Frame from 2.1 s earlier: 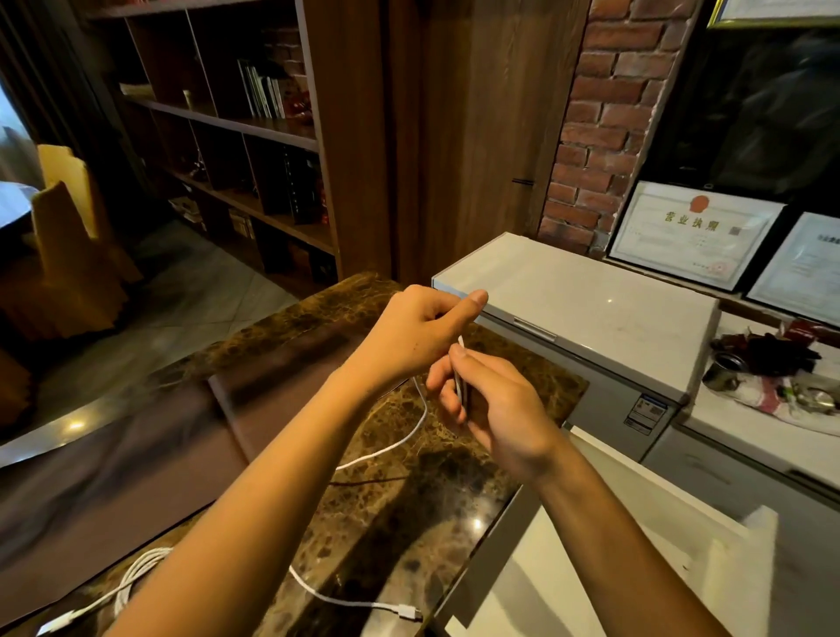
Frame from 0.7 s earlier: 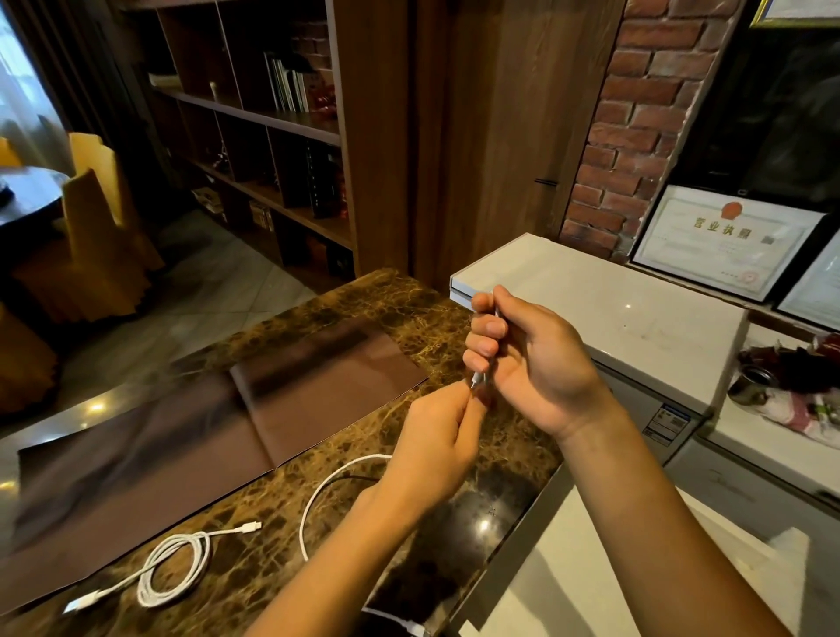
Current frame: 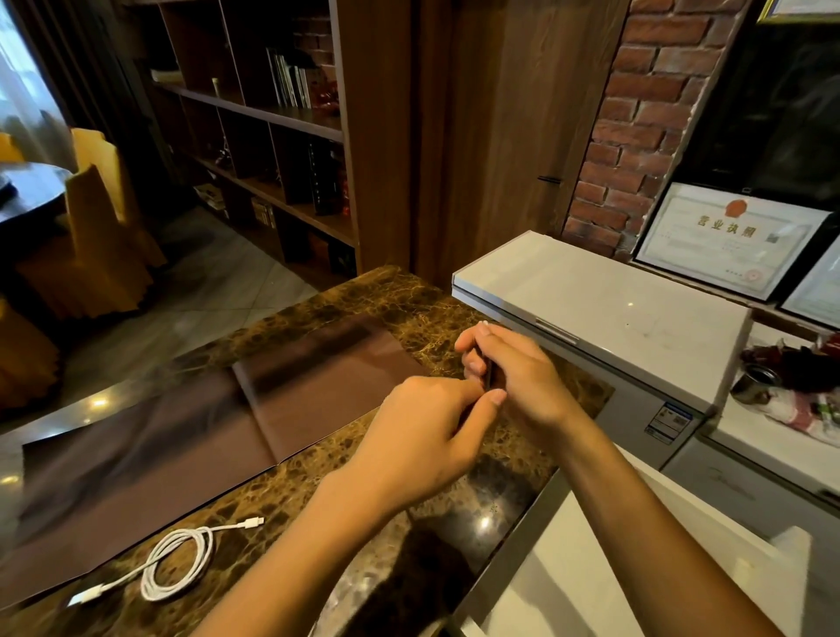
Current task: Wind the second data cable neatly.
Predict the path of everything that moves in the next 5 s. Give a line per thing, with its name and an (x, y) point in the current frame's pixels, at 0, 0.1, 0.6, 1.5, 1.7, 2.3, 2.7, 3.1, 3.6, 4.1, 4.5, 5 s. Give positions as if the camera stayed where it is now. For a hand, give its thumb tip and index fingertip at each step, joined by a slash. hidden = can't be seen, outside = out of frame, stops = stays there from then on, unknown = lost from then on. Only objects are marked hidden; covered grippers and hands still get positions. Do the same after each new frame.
white data cable: (488, 376) (476, 371) (500, 396) (462, 358) (455, 351) (463, 337) (465, 360) (466, 410) (447, 412) (443, 412) (441, 385) (476, 379)
left hand: (503, 389)/(474, 432) (506, 376)/(484, 420) (531, 318)/(501, 366) (450, 359)/(474, 385) (437, 353)/(454, 385) (475, 384)/(466, 426) (481, 371)/(471, 414) (499, 329)/(459, 383) (476, 302)/(432, 360) (446, 327)/(412, 383) (434, 394)/(446, 421) (475, 417)/(449, 476)
right hand: (479, 329)/(459, 353) (474, 337)/(451, 367) (502, 355)/(465, 387) (469, 302)/(450, 339) (452, 293)/(432, 322) (458, 278)/(438, 304) (454, 315)/(434, 358) (455, 360)/(436, 398) (438, 363)/(414, 417) (432, 371)/(422, 412) (439, 341)/(427, 378) (474, 321)/(456, 347)

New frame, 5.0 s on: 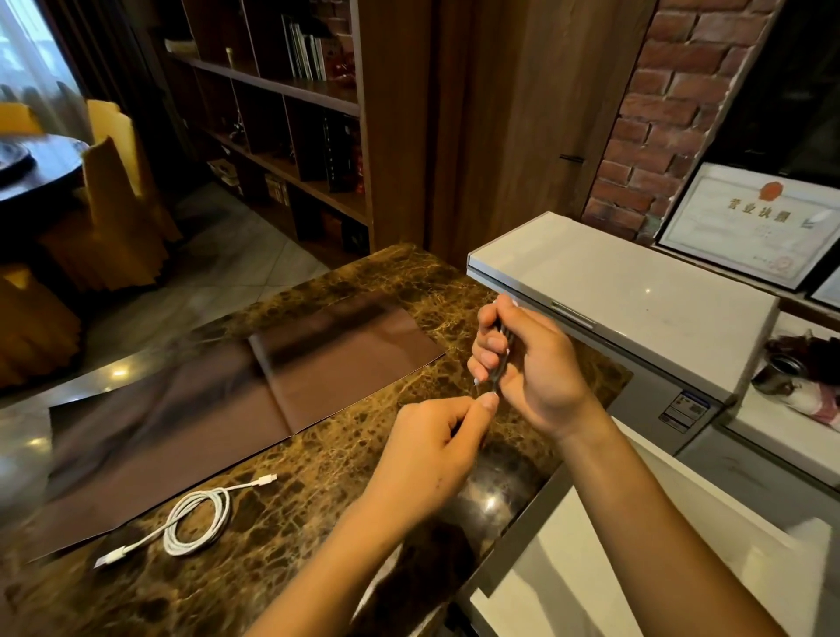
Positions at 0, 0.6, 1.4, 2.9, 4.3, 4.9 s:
white data cable: (499, 355) (467, 400) (450, 407) (463, 400) (432, 415) (439, 406)
left hand: (496, 393)/(468, 451) (487, 365)/(453, 422) (459, 309)/(433, 368) (445, 383)/(460, 384) (416, 386)/(426, 375) (449, 438)/(434, 376)
right hand: (498, 296)/(479, 322) (480, 342)/(413, 391) (437, 367)/(433, 413) (472, 355)/(462, 410) (448, 367)/(419, 386) (460, 368)/(443, 399)

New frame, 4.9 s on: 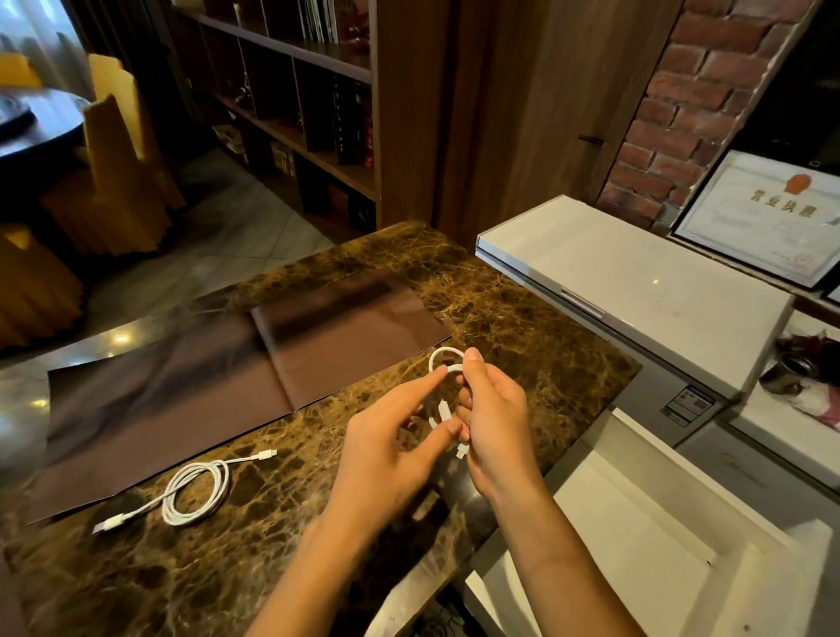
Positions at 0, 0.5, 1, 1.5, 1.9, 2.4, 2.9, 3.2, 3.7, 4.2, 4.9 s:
white data cable: (448, 391) (450, 399) (445, 404) (436, 407) (432, 408) (414, 404) (416, 408) (420, 412) (435, 426) (424, 423) (396, 422)
left hand: (456, 424)/(444, 360) (446, 445)/(461, 394) (433, 436)/(448, 402) (359, 385)/(377, 387) (408, 391)/(433, 397) (384, 390)/(409, 412) (390, 395)/(399, 385) (404, 402)/(425, 398) (416, 409)/(430, 389) (386, 407)/(401, 398) (347, 411)/(367, 394)
right hand: (471, 352)/(452, 384) (475, 356)/(446, 379) (466, 362)/(446, 388) (455, 351)/(447, 387) (450, 356)/(426, 390) (446, 380)/(413, 388) (453, 413)/(443, 410) (419, 419)/(422, 403) (436, 414)/(439, 386) (464, 394)/(453, 376) (475, 379)/(472, 361)

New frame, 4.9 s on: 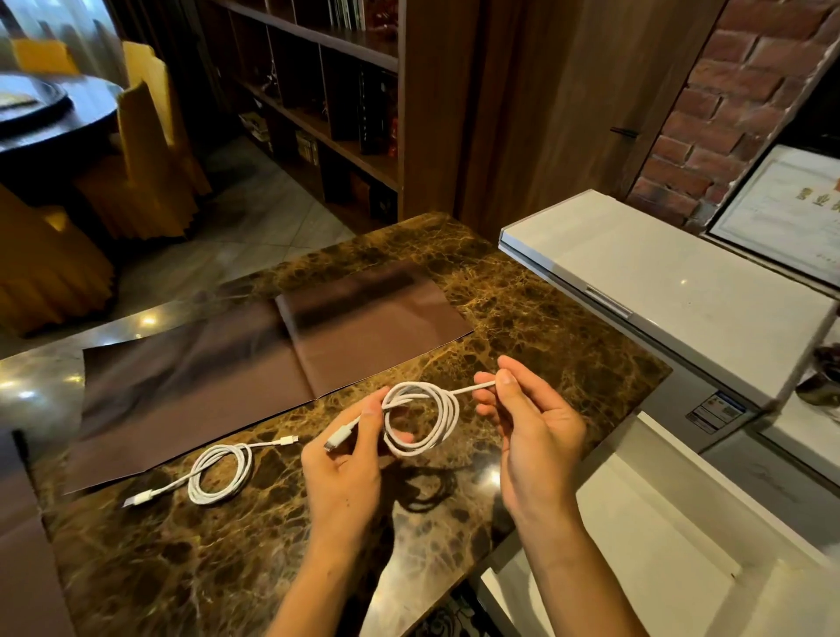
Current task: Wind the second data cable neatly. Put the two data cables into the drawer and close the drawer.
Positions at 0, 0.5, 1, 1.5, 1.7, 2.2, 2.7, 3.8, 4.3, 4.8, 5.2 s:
white data cable: (420, 416) (409, 425) (363, 450) (289, 477) (263, 495) (244, 539) (248, 537) (240, 537) (245, 532) (322, 519) (505, 541)
white data cable: (219, 473) (219, 473) (219, 473) (219, 473) (219, 473) (219, 473) (219, 473) (223, 471) (226, 475) (270, 477) (421, 494)
left hand: (372, 403)/(392, 387) (357, 412)/(376, 400) (353, 438)/(351, 404) (240, 466)/(267, 442) (164, 482)/(237, 469) (219, 528)/(226, 506) (240, 551)/(223, 518) (210, 455)/(212, 444) (224, 453)/(225, 448) (265, 455)/(265, 451) (414, 474)/(413, 464)
right hand: (501, 376)/(499, 357) (495, 382)/(493, 364) (383, 424)/(378, 394) (306, 446)/(297, 421) (278, 463)/(274, 442) (252, 513)/(251, 498) (261, 529)/(257, 494) (243, 507)/(251, 490) (261, 507)/(259, 493) (342, 503)/(340, 488) (528, 534)/(529, 514)

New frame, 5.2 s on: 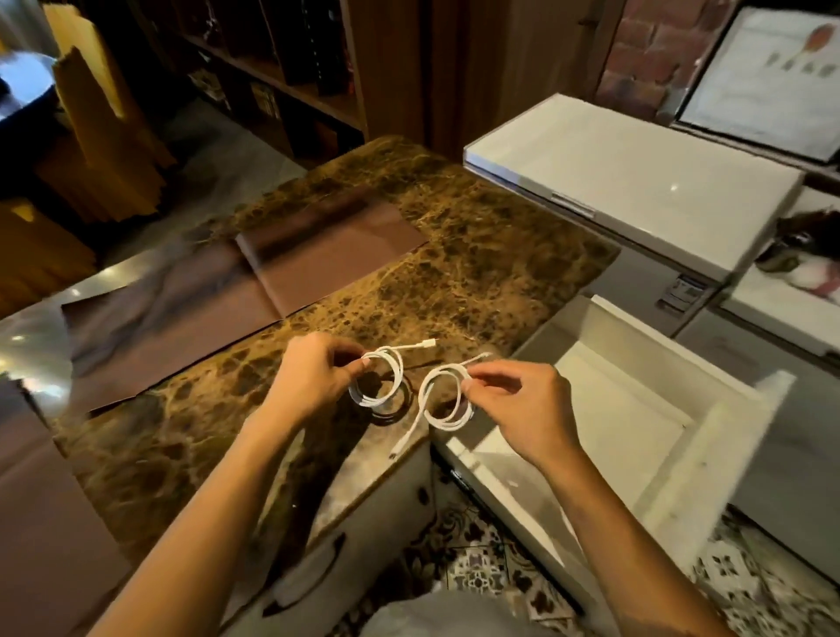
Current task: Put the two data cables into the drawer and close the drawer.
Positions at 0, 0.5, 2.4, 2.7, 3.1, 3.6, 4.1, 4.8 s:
white data cable: (446, 397) (619, 432) (556, 406) stops
white data cable: (377, 376) (541, 400) hidden (521, 388) stops
white drawer: (617, 440) (617, 440) (617, 440) (617, 440) (617, 440) (617, 440) (586, 445) (547, 404)
left hand: (367, 359)/(367, 353) (539, 380)/(531, 376) unknown
right hand: (464, 387)/(463, 370) (642, 418)/(648, 404) (568, 399)/(573, 394) (575, 399)/(581, 395) (616, 412)/(617, 395) (687, 565)/(731, 509) (660, 592)/(677, 543) (576, 508)/(597, 475)

